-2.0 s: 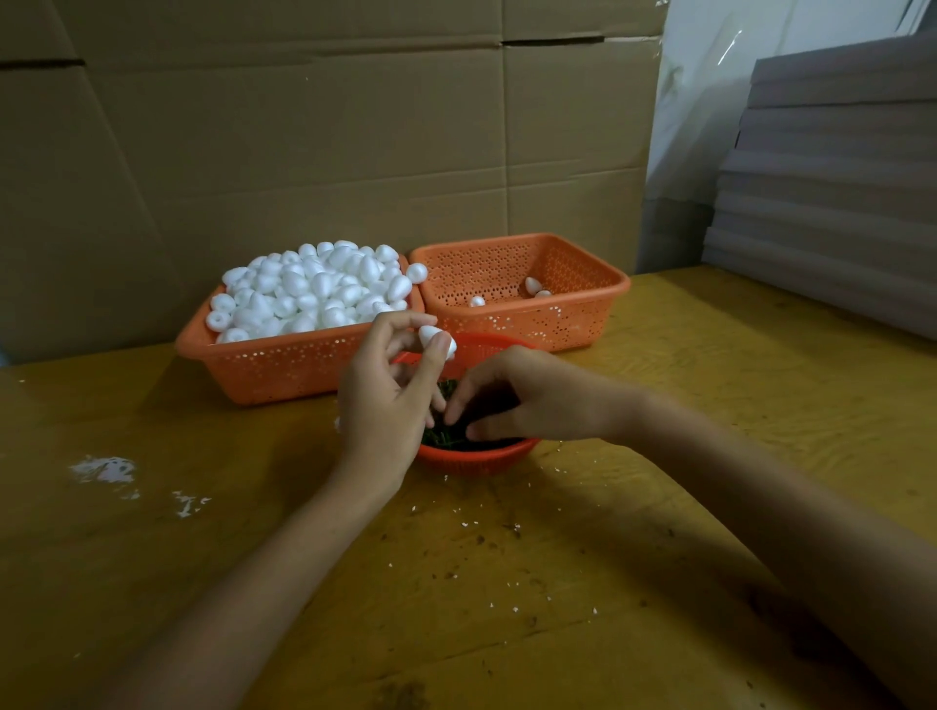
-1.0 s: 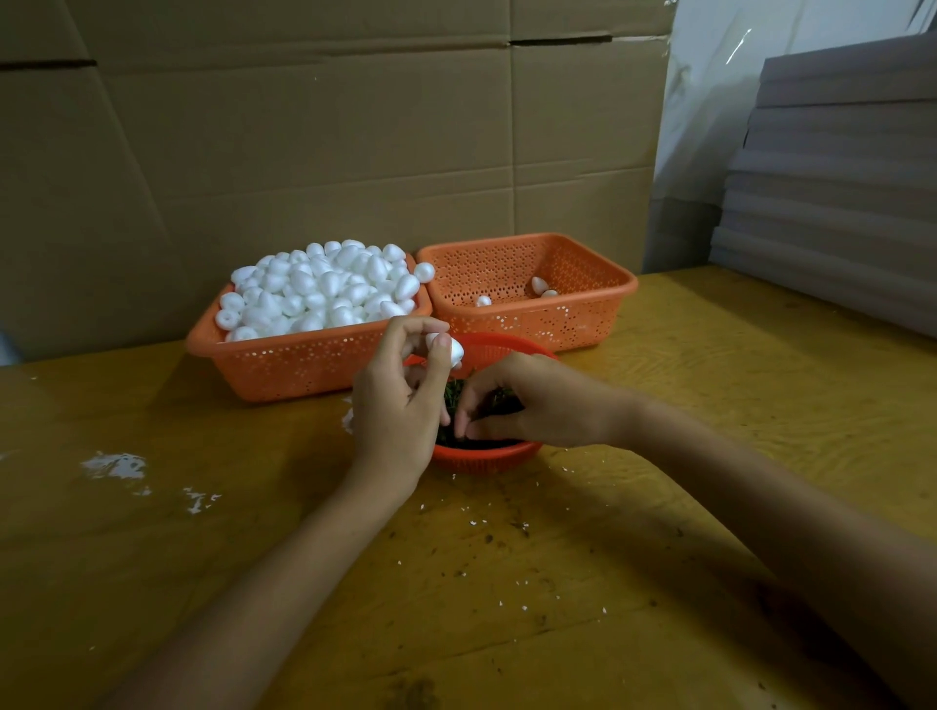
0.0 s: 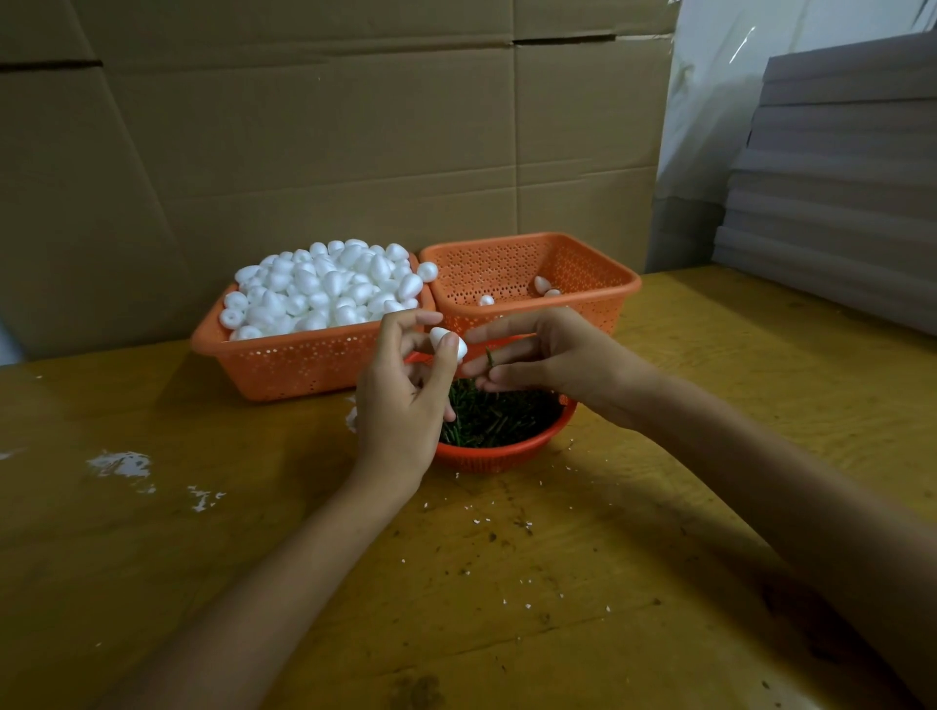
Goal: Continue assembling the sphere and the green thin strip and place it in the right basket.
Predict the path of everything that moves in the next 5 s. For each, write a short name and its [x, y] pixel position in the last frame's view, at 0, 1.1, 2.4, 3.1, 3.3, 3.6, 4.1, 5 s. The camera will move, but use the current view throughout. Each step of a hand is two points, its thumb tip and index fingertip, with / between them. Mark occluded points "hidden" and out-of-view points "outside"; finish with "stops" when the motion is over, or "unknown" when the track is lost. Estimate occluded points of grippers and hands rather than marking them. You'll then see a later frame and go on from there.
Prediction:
thin green stem: [489, 363] [474, 356] [490, 334] [481, 339] stops
left hand: [447, 335]/[438, 325] [447, 333]/[442, 331] [450, 337]/[443, 326] [458, 339]/[456, 326] [461, 341]/[459, 328] [462, 338]/[459, 334] [453, 334]/[444, 340] [459, 335]/[442, 337]
right hand: [498, 376]/[472, 343] [487, 372]/[470, 362] [502, 330]/[491, 336] [494, 337]/[493, 344] [496, 337]/[493, 345] [493, 331]/[490, 345] [488, 334]/[495, 354] [487, 330]/[496, 356]

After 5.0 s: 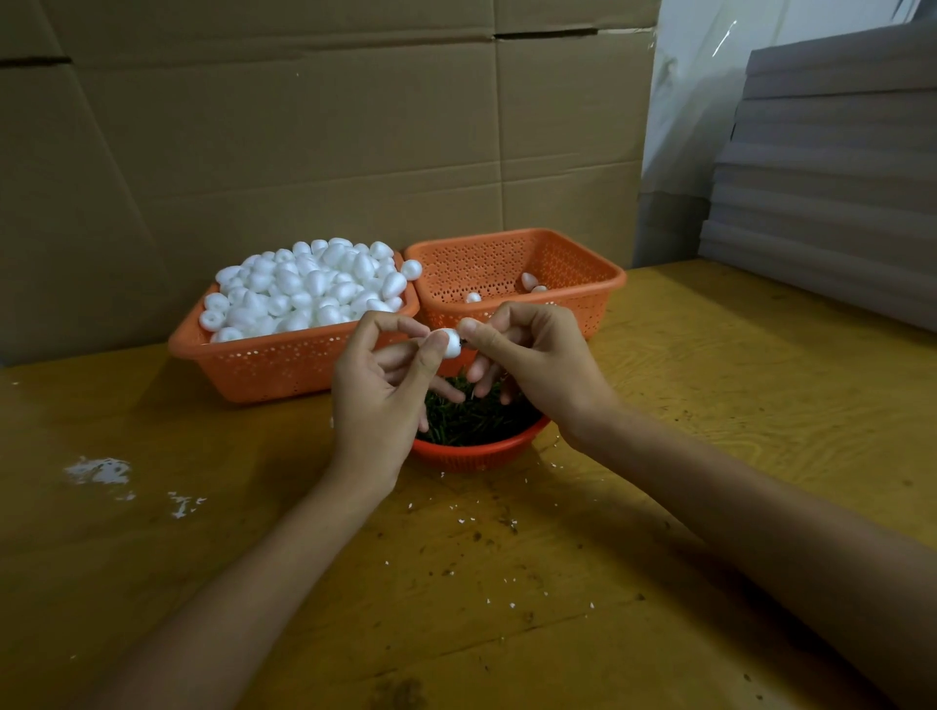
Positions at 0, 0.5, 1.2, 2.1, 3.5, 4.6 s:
white foam egg: [447, 343] [450, 339] [452, 341] [452, 338] [446, 350] [467, 356]
left hand: [440, 333]/[424, 336] [445, 335]/[423, 337] [449, 335]/[427, 339] [466, 349]/[441, 333] [448, 363]/[445, 339] [474, 369]/[473, 344]
right hand: [469, 327]/[479, 354] [472, 322]/[481, 350] [471, 324]/[482, 354] [454, 374]/[449, 389] [455, 371]/[448, 368] [458, 377]/[450, 381]

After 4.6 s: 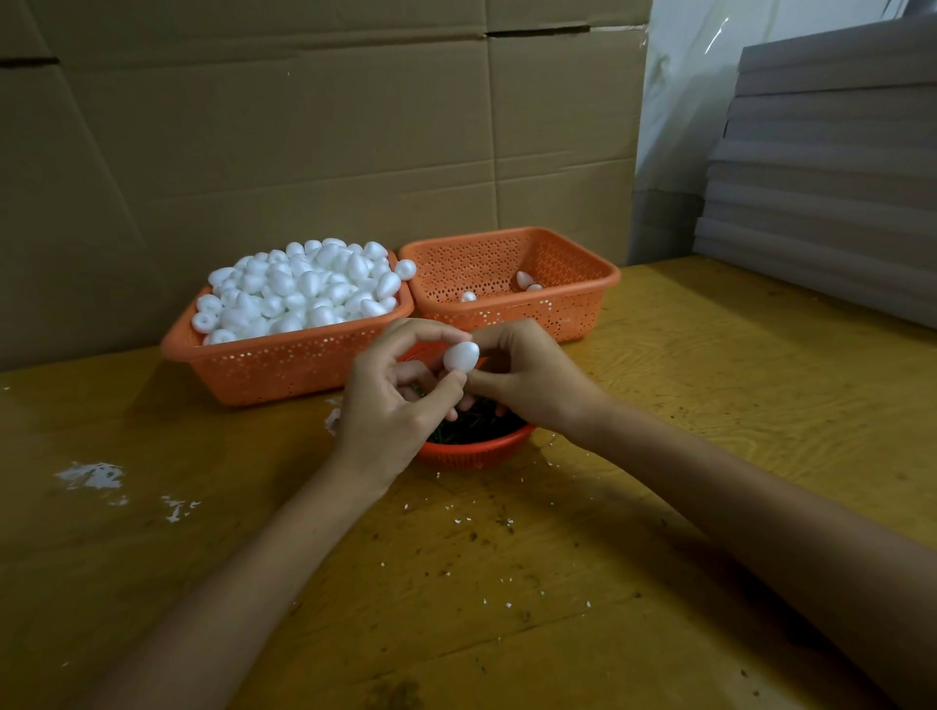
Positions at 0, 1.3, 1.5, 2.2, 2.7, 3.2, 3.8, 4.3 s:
white foam egg: [461, 356] [566, 255] [563, 267] [555, 281] hidden hidden hidden hidden
left hand: [468, 369]/[467, 343] [481, 402]/[477, 429] [494, 422]/[485, 439] [499, 423]/[486, 440] [491, 416]/[475, 439] [326, 296]/[332, 289] [295, 313]/[297, 323] [290, 315]/[298, 320]
right hand: [453, 377]/[445, 380] [562, 275]/[557, 296] [565, 275]/[561, 295] [573, 272]/[575, 296] [462, 389]/[458, 401] [451, 411]/[441, 410] [452, 409]/[443, 411] [462, 420]/[447, 415]

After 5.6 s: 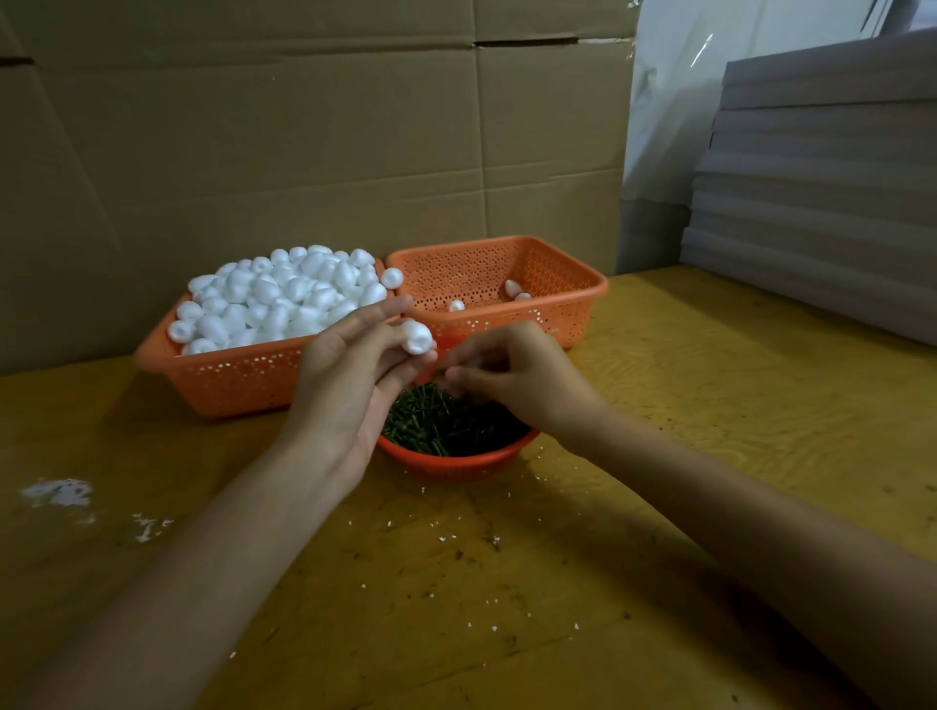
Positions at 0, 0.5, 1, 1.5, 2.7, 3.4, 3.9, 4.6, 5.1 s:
thin green stem: hidden hidden hidden hidden hidden [438, 359] [432, 366] [447, 348] [455, 341]
right hand: [453, 376]/[446, 370] [462, 344]/[456, 342] [450, 366]/[442, 349] [451, 357]/[454, 370] [443, 437]/[430, 433] [454, 362]/[459, 361] [448, 383]/[445, 356] [463, 359]/[436, 313] [455, 356]/[447, 341]

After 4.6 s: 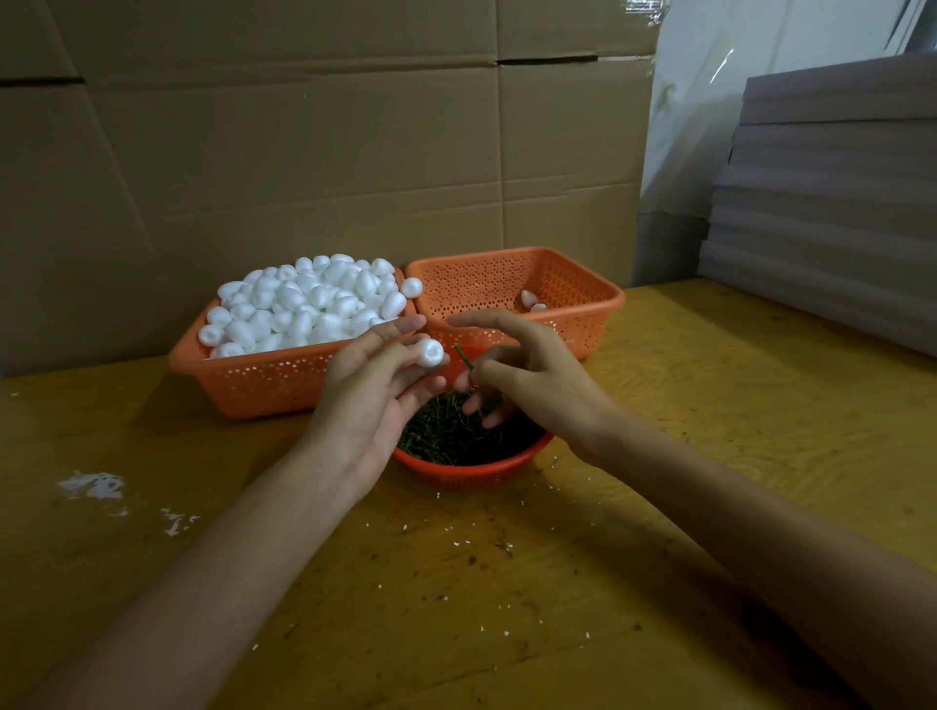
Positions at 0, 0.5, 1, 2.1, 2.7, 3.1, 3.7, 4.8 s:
white foam egg: [429, 353] [430, 354] [431, 354] [439, 355] [447, 353] [451, 356] [450, 362] [459, 371]
left hand: [425, 347]/[426, 319] [429, 347]/[427, 323] [430, 350]/[429, 324] [440, 352]/[426, 329] [450, 358]/[431, 331] [455, 366]/[440, 332] [445, 373]/[440, 339] [455, 389]/[451, 350]
right hand: [480, 369]/[454, 323] [472, 365]/[464, 350] [470, 366]/[460, 361] [469, 364]/[472, 360] [457, 375]/[486, 356] [460, 378]/[487, 350] [458, 375]/[486, 343] [461, 379]/[480, 349]

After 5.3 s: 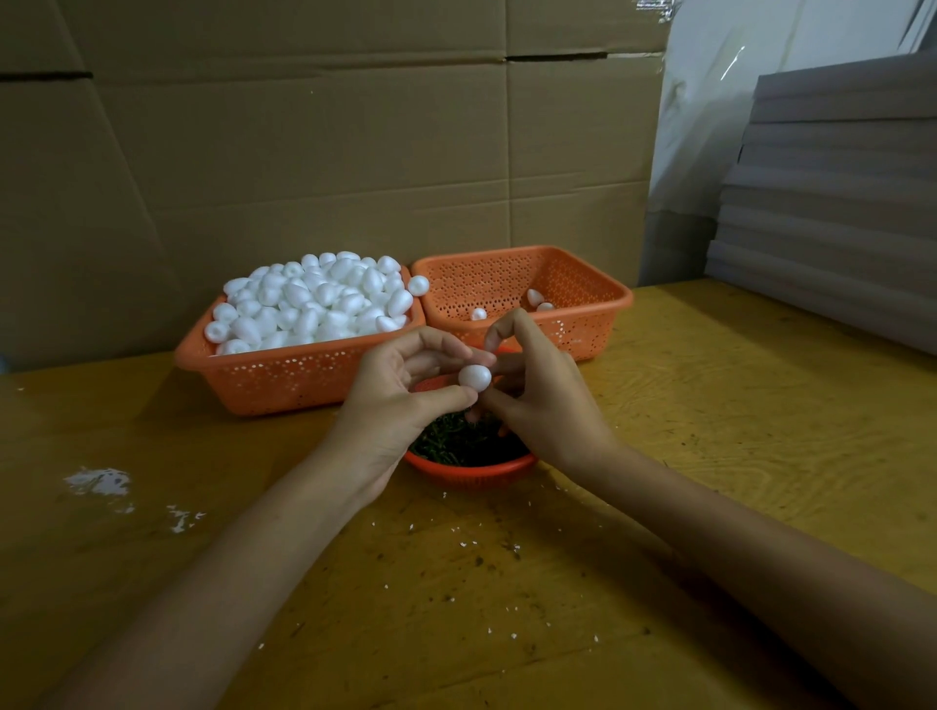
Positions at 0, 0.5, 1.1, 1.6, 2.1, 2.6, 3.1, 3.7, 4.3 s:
white foam egg: [474, 378] [476, 376] [475, 365] [466, 352] [460, 351] stops
left hand: [477, 398]/[470, 363] [483, 393]/[468, 361] [482, 380]/[461, 360] [462, 360]/[453, 348] [458, 357]/[454, 323] [447, 352]/[451, 336] [456, 358]/[447, 339] [451, 352]/[451, 329] [454, 356]/[457, 325]

